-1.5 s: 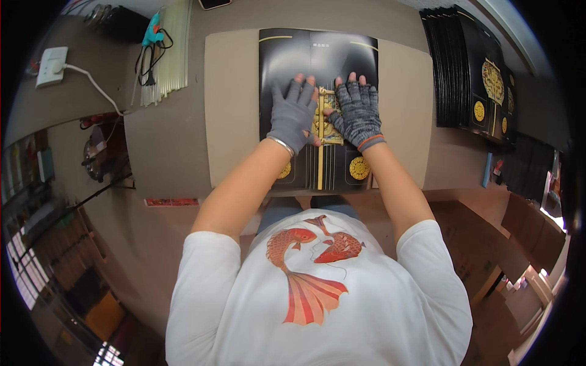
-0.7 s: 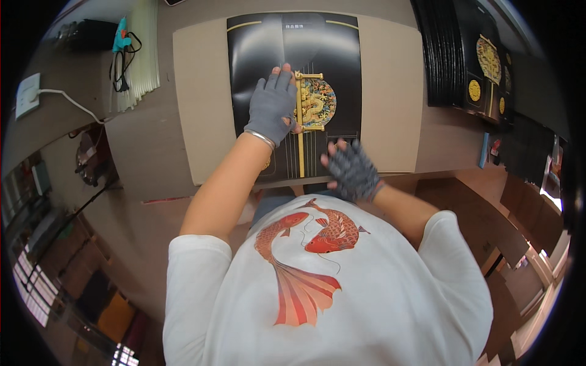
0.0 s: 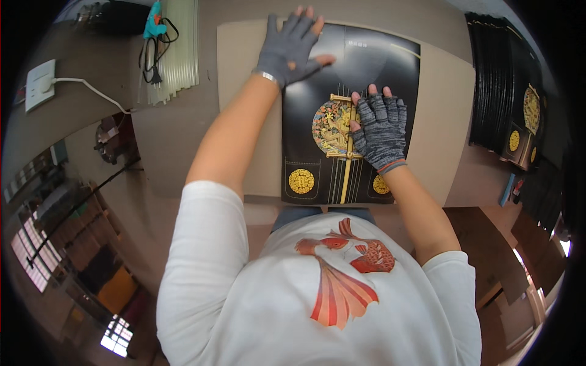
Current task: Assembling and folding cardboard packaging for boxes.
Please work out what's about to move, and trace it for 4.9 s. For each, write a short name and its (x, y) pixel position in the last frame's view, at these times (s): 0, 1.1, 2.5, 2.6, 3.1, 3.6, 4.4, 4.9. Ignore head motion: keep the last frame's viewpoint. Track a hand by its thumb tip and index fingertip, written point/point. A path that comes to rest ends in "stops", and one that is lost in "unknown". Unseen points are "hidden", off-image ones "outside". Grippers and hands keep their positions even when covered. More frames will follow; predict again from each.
black and gold printed cardboard sheet: (350, 121) (355, 136) (350, 124) (349, 134) (338, 133) (350, 131) (385, 139) (543, 162)
left hand: (332, 58)/(322, 17) (337, 192)/(329, 156) (339, 194)/(351, 180) (337, 195)/(350, 182) (337, 208)/(349, 193) (277, 162)/(257, 141) (333, 154)/(340, 140) (368, 163)/(361, 134)
right hand: (354, 123)/(356, 94) (364, 146)/(373, 130) (277, 132)/(255, 127) (278, 63)/(252, 56) (262, 168)/(252, 161) (369, 188)/(380, 169) (370, 193)/(369, 170) (518, 205)/(524, 196)

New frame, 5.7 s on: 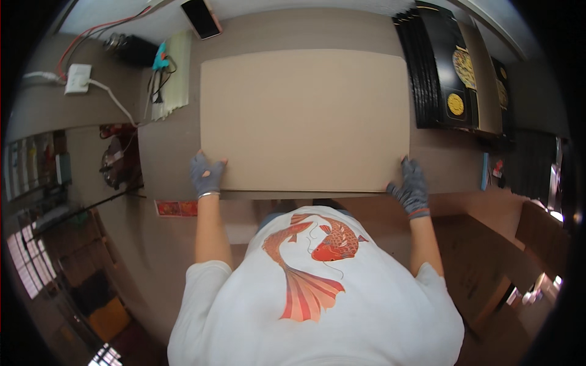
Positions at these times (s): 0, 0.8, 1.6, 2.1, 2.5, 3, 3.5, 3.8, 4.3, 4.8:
black and gold printed cardboard sheet: (305, 119) (295, 125) (303, 124) (307, 123) (296, 127) (291, 127) (309, 126) (312, 129) (297, 133) (296, 128)
left hand: (224, 160)/(199, 151) (206, 150)/(203, 145) (270, 185)/(271, 155) (262, 186)/(269, 169) (257, 190)/(266, 179) (194, 140)/(199, 127) (293, 127)/(281, 99) (300, 136)/(285, 104) unknown
right hand: (391, 187)/(403, 156) (399, 189)/(405, 158) (398, 186)/(410, 164) (408, 182)/(419, 173) (413, 158)/(408, 153) (405, 164)/(409, 151) (414, 165)/(421, 142) (435, 132)/(417, 117) (309, 139)/(312, 109) unknown

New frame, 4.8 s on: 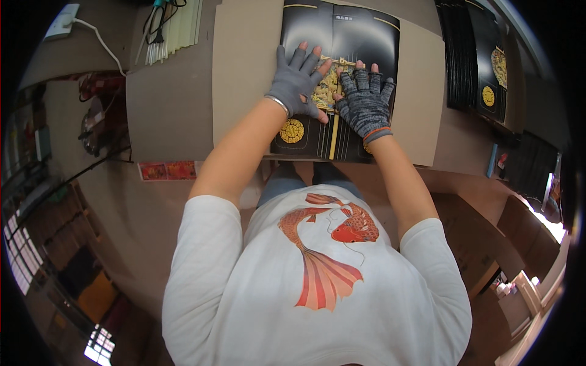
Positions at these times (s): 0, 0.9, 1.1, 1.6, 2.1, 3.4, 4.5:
black and gold printed cardboard sheet: (335, 82) (335, 83) (335, 83) (334, 82) (333, 89) (333, 89) (351, 87)

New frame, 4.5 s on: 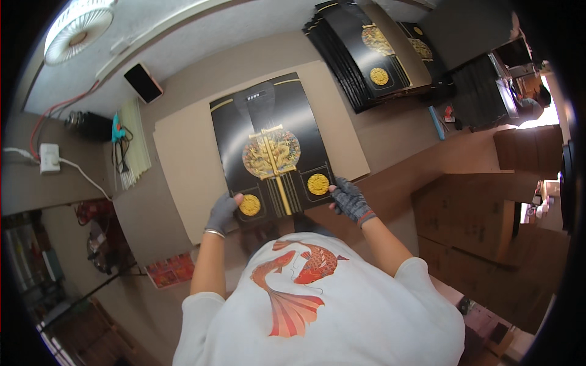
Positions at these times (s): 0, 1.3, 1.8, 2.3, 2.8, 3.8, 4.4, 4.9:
black and gold printed cardboard sheet: (270, 151) (392, 40) stops
black and gold printed cardboard sheet: (190, 169) (258, 148) (252, 151) (249, 150) (246, 152) (258, 149) (262, 150) (249, 158)
left hand: (241, 197)/(245, 192) (199, 219)/(172, 219) (179, 210)/(180, 211) (178, 206)/(182, 207) (167, 201)/(174, 201) (251, 173)/(241, 149) (251, 197)/(240, 153) (247, 183)/(229, 145)
right hand: (329, 187)/(328, 182) (375, 146)/(379, 134) (368, 156)/(372, 151) (365, 138)/(363, 134) (368, 141)/(365, 144) (351, 117)/(351, 100) (352, 128)/(352, 109) (268, 151)/(262, 117)

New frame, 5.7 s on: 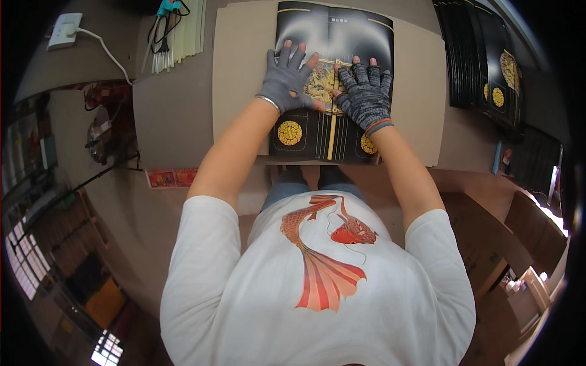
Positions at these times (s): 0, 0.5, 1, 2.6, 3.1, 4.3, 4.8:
left hand: (321, 109)/(316, 53) (332, 87)/(314, 47) unknown
right hand: (336, 91)/(341, 64) (335, 93)/(341, 67) (334, 94)/(340, 68) (350, 174)/(348, 150) (333, 81)/(338, 55) (334, 177)/(331, 154) (373, 161)/(372, 158)

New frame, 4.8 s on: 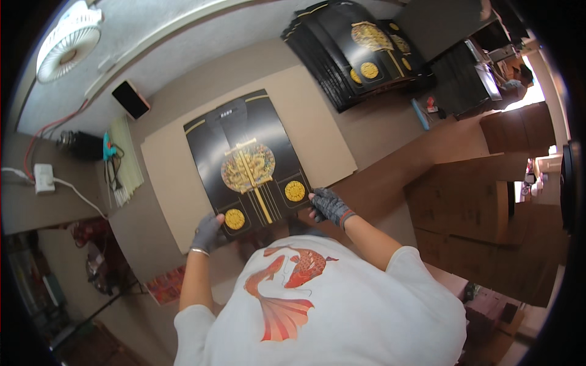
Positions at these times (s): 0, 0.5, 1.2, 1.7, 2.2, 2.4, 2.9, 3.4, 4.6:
black and gold printed cardboard sheet: (247, 165) (365, 56) (362, 52) (361, 50) (369, 45) stops
black and gold printed cardboard sheet: (174, 188) (174, 188) (174, 188) (174, 188) (248, 150) (246, 152) (250, 151) (251, 154) (245, 159)
left hand: (222, 214)/(226, 212) (329, 125)/(329, 123) (184, 205)/(177, 201) (185, 213)/(165, 213) (179, 215)/(158, 211) (162, 213)/(150, 209) (159, 212)/(156, 198) (170, 217)/(165, 204) (242, 204)/(229, 156)
right hand: (307, 201)/(308, 198) (428, 92)/(427, 87) (404, 67)/(417, 72) (399, 67)/(416, 70) (327, 186)/(337, 159) (329, 186)/(336, 159) (336, 172)/(349, 152) (344, 140)/(338, 137) (336, 118)/(331, 112)

